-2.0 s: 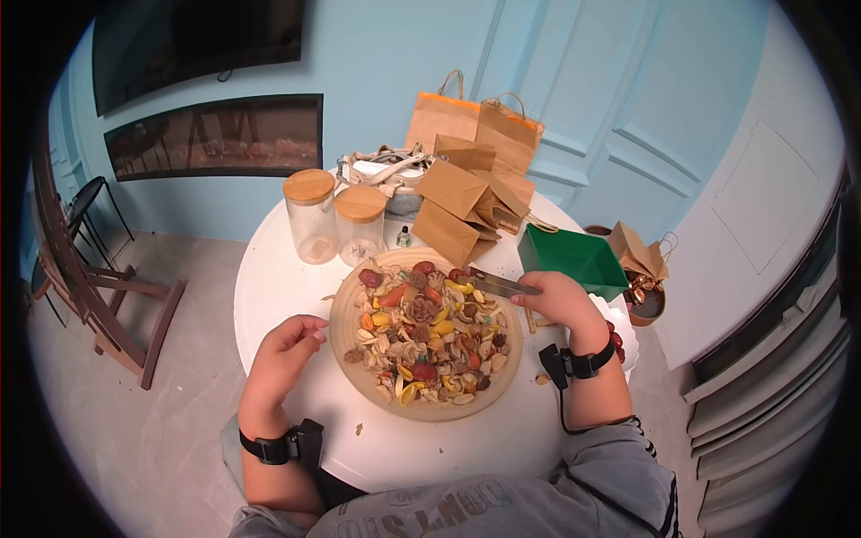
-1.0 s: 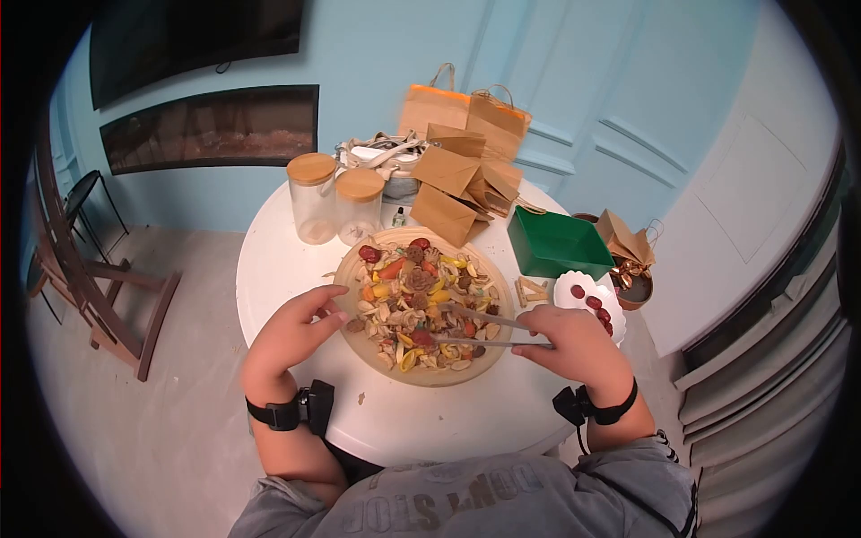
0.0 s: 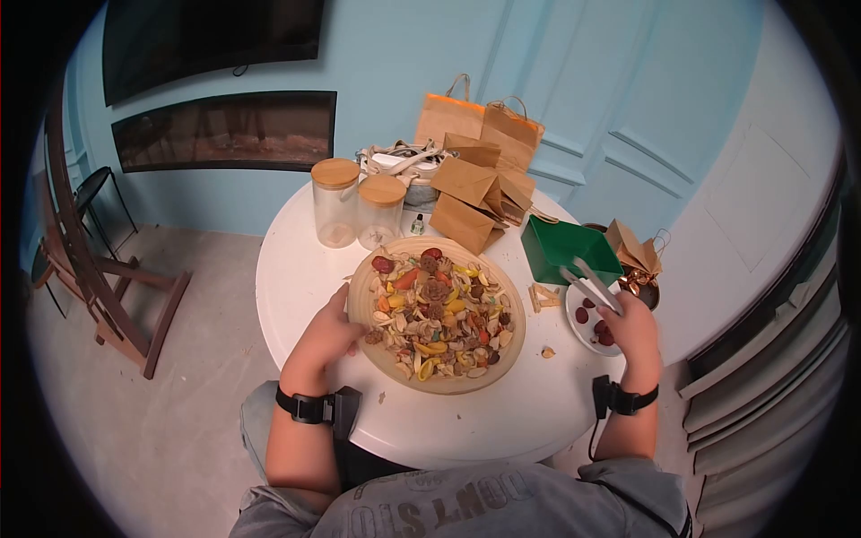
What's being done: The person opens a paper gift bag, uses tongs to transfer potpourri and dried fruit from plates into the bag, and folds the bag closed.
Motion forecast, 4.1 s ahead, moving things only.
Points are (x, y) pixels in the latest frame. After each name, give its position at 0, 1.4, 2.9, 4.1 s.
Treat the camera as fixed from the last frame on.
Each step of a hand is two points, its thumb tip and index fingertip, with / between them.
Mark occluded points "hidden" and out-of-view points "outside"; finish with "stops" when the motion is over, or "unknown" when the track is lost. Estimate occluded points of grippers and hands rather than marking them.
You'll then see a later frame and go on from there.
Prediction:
metal tongs: (592, 286) (534, 277) (503, 310) (475, 296)
right hand: (602, 311)/(614, 300) (553, 298)/(563, 291) (531, 335)/(542, 319) (497, 314)/(511, 308)

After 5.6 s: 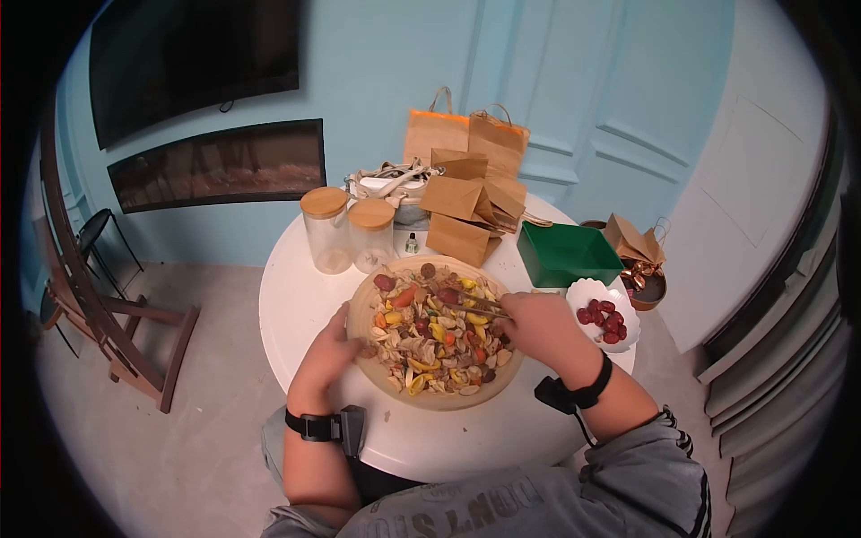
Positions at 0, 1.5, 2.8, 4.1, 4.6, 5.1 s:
metal tongs: (479, 307) (489, 328) (503, 323) (600, 300) (456, 321) (446, 336)
right hand: (502, 322)/(512, 312) (520, 340)/(529, 327) (532, 338)/(544, 325) (615, 327)/(623, 312) (487, 332)/(499, 319) (478, 345)/(490, 333)

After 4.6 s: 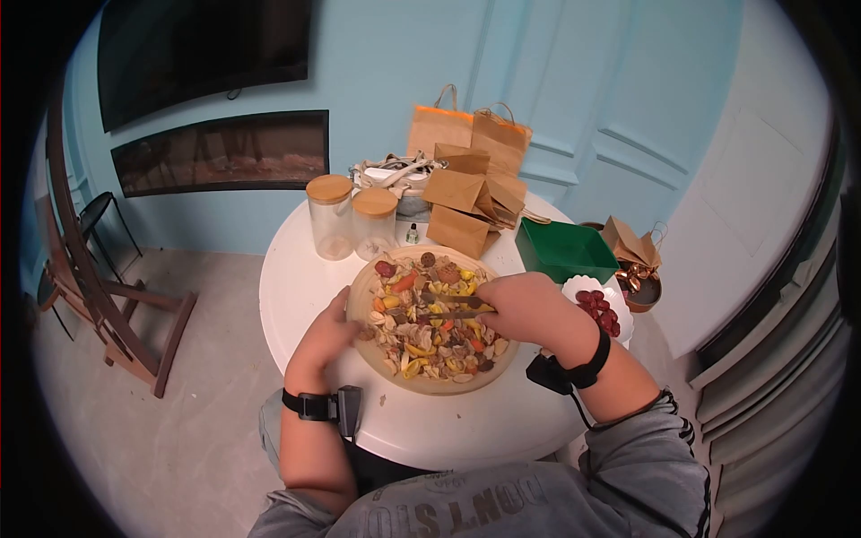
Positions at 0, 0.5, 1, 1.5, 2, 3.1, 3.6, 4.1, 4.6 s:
metal tongs: (455, 307) (445, 321) (560, 264) (552, 288) (460, 292) (507, 292) (451, 280) (471, 268) (492, 295)
dried red date: (422, 317) (411, 321) (518, 245) hidden hidden hidden hidden hidden hidden
dried red date: hidden hidden hidden hidden hidden hidden hidden (435, 255) (456, 280)
right hand: (485, 318)/(496, 306) (475, 330)/(487, 319) (589, 295)/(602, 289) (571, 312)/(581, 302) (477, 305)/(489, 294) (528, 310)/(540, 299) (469, 293)/(479, 283) (493, 290)/(505, 282) (513, 313)/(526, 306)

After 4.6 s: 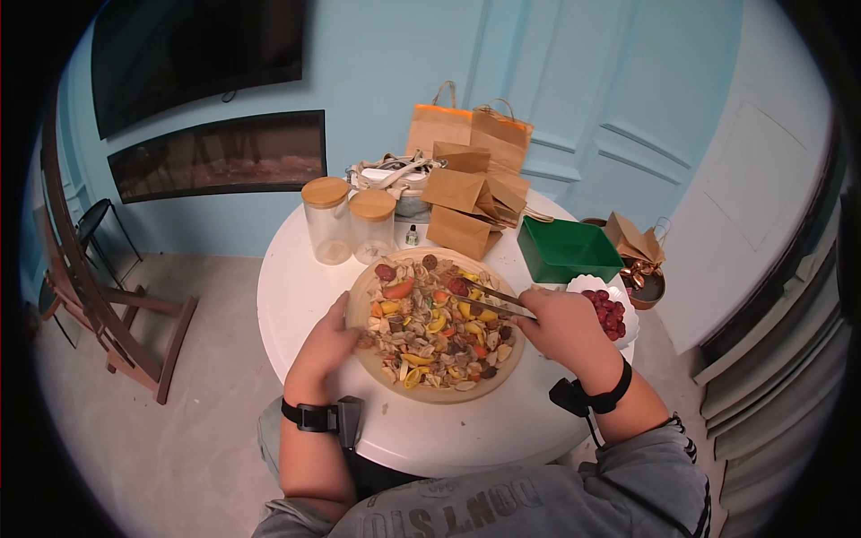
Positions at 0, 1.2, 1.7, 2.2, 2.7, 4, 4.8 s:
metal tongs: (495, 300) (414, 272) (545, 252) (610, 321) (506, 372) (482, 348) (485, 338)
dried red date: (386, 272) (386, 271) (511, 230) hidden hidden hidden hidden
right hand: (517, 318)/(531, 310) (434, 289)/(451, 280) (568, 284)/(579, 274) (625, 348)/(635, 337) (540, 387)/(548, 369) (511, 362)/(514, 344) (517, 355)/(516, 339)

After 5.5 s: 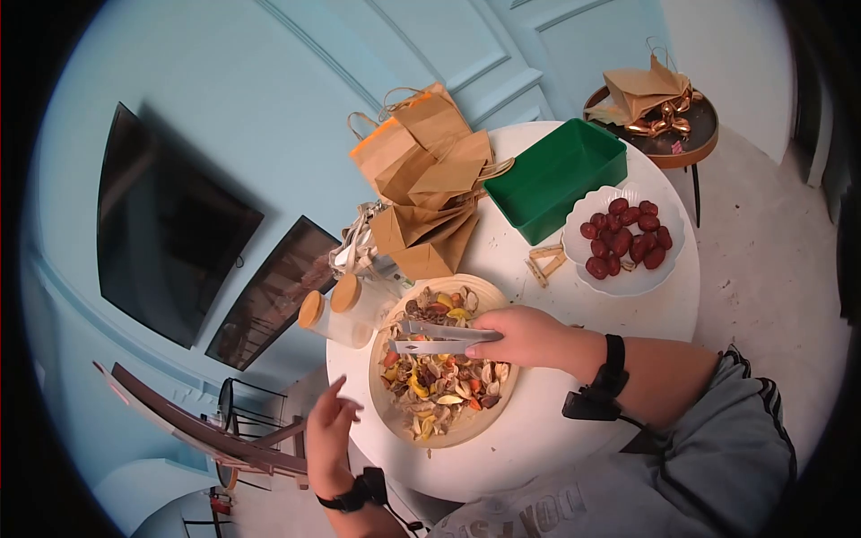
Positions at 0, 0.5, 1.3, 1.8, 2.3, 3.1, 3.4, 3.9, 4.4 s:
metal tongs: (441, 339) (447, 328) (444, 355) (421, 234) (352, 287) (387, 475) (385, 489) (416, 398) (623, 261)
small brown paper gift bag: (401, 182) (414, 180) (289, 359) (309, 403) (333, 394) (320, 427) (280, 455) (341, 439) (349, 431)
left hand: (352, 405)/(344, 379) (392, 206)/(381, 186) (270, 418)/(266, 408) (295, 429)/(293, 423) (332, 422)/(327, 416) (365, 451)/(350, 439) (278, 485)/(278, 472) (343, 425)/(341, 430) (354, 423)/(348, 426)
right hand: (468, 353)/(479, 343) (469, 348)/(478, 337) (473, 369)/(480, 349) (437, 291)/(436, 261) (359, 348)/(349, 300) (359, 469)/(346, 451) (362, 484)/(340, 461) (436, 427)/(408, 401) (654, 296)/(659, 259)

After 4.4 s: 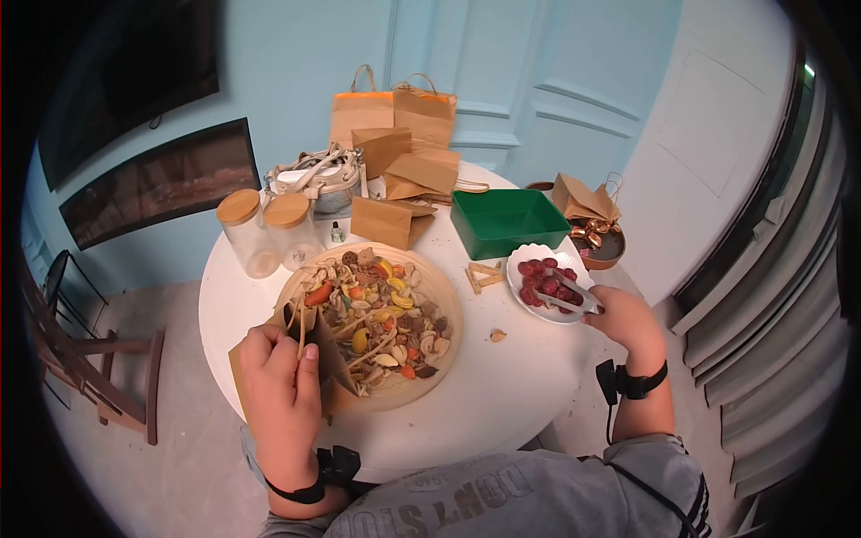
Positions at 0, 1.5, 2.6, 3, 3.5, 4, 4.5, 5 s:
metal tongs: (568, 292) (578, 308) (433, 319) (569, 289) (564, 310) (559, 304) (509, 282) (424, 239)
small brown paper gift bag: (307, 360) hidden (297, 361) (301, 361) (314, 362) (313, 364) (313, 366) (283, 357)
dried red date: hidden hidden hidden hidden hidden (532, 293) (440, 248) hidden
right hand: (585, 321)/(592, 300) (599, 328)/(606, 316) (460, 355)/(461, 315) (583, 307)/(593, 295) (581, 328)/(589, 317) (576, 325)/(582, 314) (531, 329)/(540, 301) (447, 291)/(460, 262)

